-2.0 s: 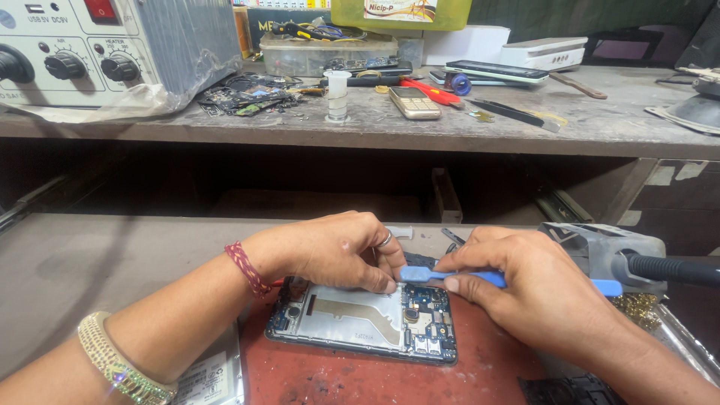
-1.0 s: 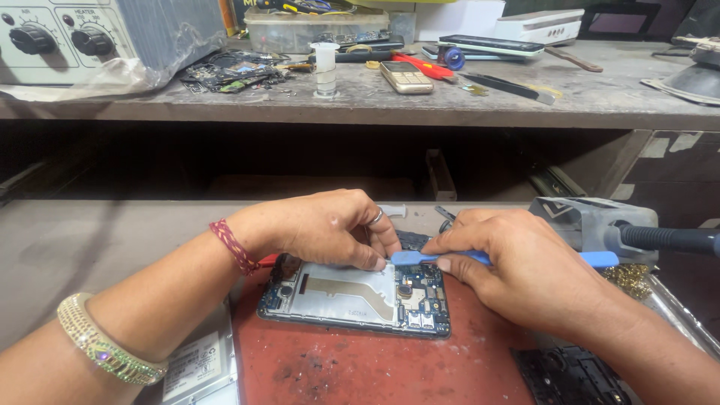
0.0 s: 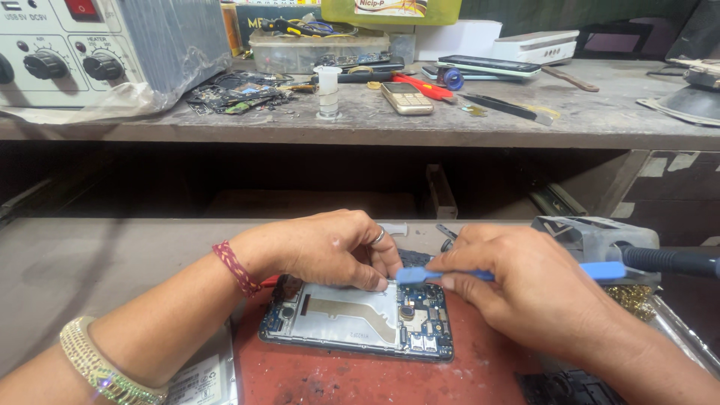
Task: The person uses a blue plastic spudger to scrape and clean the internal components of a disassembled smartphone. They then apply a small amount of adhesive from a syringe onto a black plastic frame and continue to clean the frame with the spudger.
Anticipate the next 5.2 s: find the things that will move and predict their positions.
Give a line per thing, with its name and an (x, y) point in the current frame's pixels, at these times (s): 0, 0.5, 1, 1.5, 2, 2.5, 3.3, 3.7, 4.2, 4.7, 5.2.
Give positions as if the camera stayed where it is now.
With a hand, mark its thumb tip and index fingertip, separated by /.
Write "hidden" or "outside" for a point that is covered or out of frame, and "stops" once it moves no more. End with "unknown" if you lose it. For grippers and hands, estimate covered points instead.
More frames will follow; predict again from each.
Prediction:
blue plastic brush-like spudger: (488, 276) (486, 277) (494, 271) (494, 279) (494, 281) (499, 275) (509, 265) (506, 270) (496, 277) (501, 269) (489, 278)
left hand: (381, 292)/(394, 283) (382, 291)/(395, 283) (383, 290)/(397, 283) (382, 291)/(396, 284) (383, 292)/(397, 285) (384, 290)/(398, 283) (383, 290)/(398, 283) (382, 291)/(397, 284) (384, 290)/(397, 283) (384, 292)/(397, 284) (382, 292)/(407, 274)
right hand: (453, 288)/(434, 271) (448, 291)/(434, 275) (450, 279)/(440, 264) (449, 297)/(438, 283) (445, 296)/(436, 285) (449, 290)/(436, 275) (466, 280)/(457, 263) (460, 277)/(458, 264) (456, 284)/(448, 270) (458, 279)/(449, 262) (454, 286)/(441, 268)

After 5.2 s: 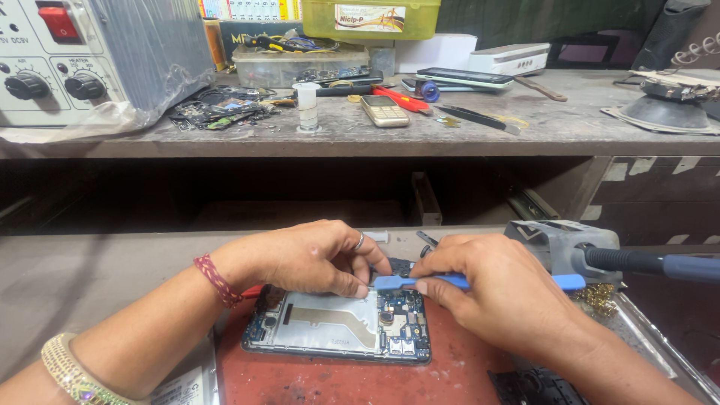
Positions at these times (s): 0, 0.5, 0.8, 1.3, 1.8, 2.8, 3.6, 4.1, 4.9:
blue plastic brush-like spudger: (462, 282) (486, 278) (496, 277) (505, 282) (503, 321) (493, 341) (494, 333) (492, 340) (528, 306)
disassembled smartphone: (338, 324) (335, 326) (338, 321) (336, 328) (333, 325) (337, 325) (335, 325) (334, 324) (343, 306)
left hand: (362, 299)/(386, 281) (361, 302)/(387, 282) (363, 297)/(381, 286) (378, 298)/(389, 285) (378, 301)/(396, 287) (381, 300)/(396, 286) (379, 299)/(391, 286) (379, 295)/(394, 285) (360, 272)/(382, 270)
right hand: (429, 291)/(417, 275) (452, 291)/(440, 277) (450, 289)/(443, 274) (479, 288)/(462, 270) (471, 326)/(446, 295) (457, 346)/(447, 311) (462, 345)/(450, 313) (462, 357)/(447, 324) (505, 314)/(487, 282)

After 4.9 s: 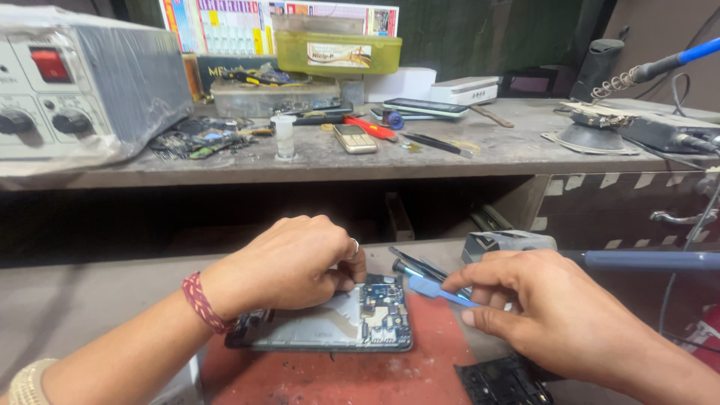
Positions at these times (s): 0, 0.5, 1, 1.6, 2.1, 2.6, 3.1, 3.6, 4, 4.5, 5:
blue plastic brush-like spudger: (481, 307) (494, 307) (503, 326) (510, 332) (503, 339) (503, 343) (502, 343) (503, 356) (504, 354) (508, 351) (501, 350)
disassembled smartphone: (321, 316) (361, 317) (361, 320) (366, 326) stops
left hand: (335, 284)/(355, 282) (378, 282)/(403, 289) (391, 302)/(406, 296) (393, 343)/(420, 304) (382, 348)/(423, 302) (379, 357)/(425, 301) (379, 357)/(426, 306) (379, 359)/(425, 303) stops
right hand: (462, 315)/(447, 288) (479, 316)/(461, 294) (465, 337)/(447, 317) (468, 339)/(450, 316) (465, 352)/(445, 332) (460, 350)/(450, 334) (459, 354)/(451, 337) (460, 366)/(451, 345) (463, 369)/(453, 346) (470, 365)/(451, 344) (451, 370)/(436, 350)

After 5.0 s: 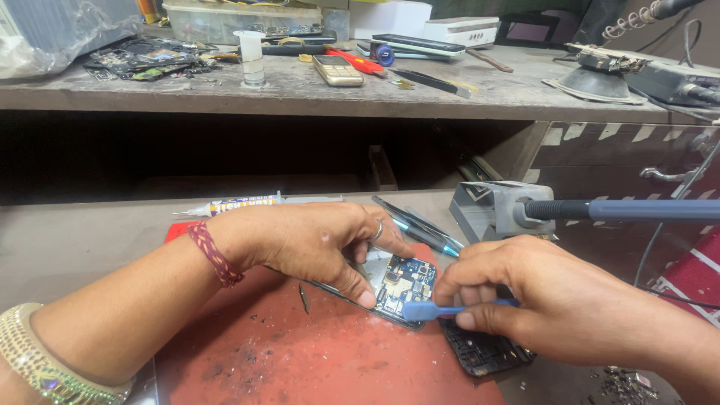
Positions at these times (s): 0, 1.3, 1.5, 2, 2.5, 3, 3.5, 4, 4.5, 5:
blue plastic brush-like spudger: (503, 304) (510, 289) (493, 296) (504, 288) (495, 289) (500, 279) (505, 269) (511, 274) (522, 259) (495, 286)
right hand: (446, 325)/(429, 304) (473, 323)/(443, 308) (451, 336)/(423, 317) (478, 325)/(449, 311) (455, 333)/(426, 327) (459, 326)/(435, 311) (478, 301)/(454, 287) (484, 304)/(456, 287) (479, 278)/(465, 256) (456, 324)/(426, 310)

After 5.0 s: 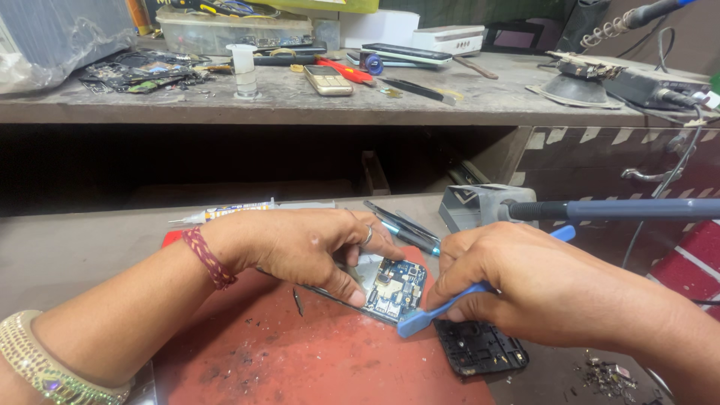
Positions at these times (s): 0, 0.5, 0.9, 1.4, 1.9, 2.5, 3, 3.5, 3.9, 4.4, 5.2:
blue plastic brush-like spudger: (481, 288) (447, 290) (461, 295) (465, 305) (462, 293) (488, 298) (472, 287) (464, 293) (492, 296) (469, 286) (439, 286)
disassembled smartphone: (345, 279) (348, 279) (346, 281) (348, 280) (346, 278) (355, 273) stops
left hand: (357, 312)/(407, 259) (356, 316)/(410, 263) (353, 313)/(408, 261) (327, 314)/(405, 255) (330, 308)/(388, 255) (347, 303)/(400, 251) (352, 306)/(399, 246) (346, 302)/(395, 249) (339, 302)/(387, 248) (341, 304)/(393, 245) (335, 300)/(384, 249)
right hand: (445, 325)/(417, 312) (423, 321)/(397, 308) (437, 329)/(401, 316) (435, 338)/(403, 327) (426, 315)/(408, 297) (456, 327)/(441, 315) (437, 313)/(422, 299) (437, 318)/(417, 306) (457, 326)/(437, 314) (436, 313)/(416, 300) (414, 309)/(392, 297)

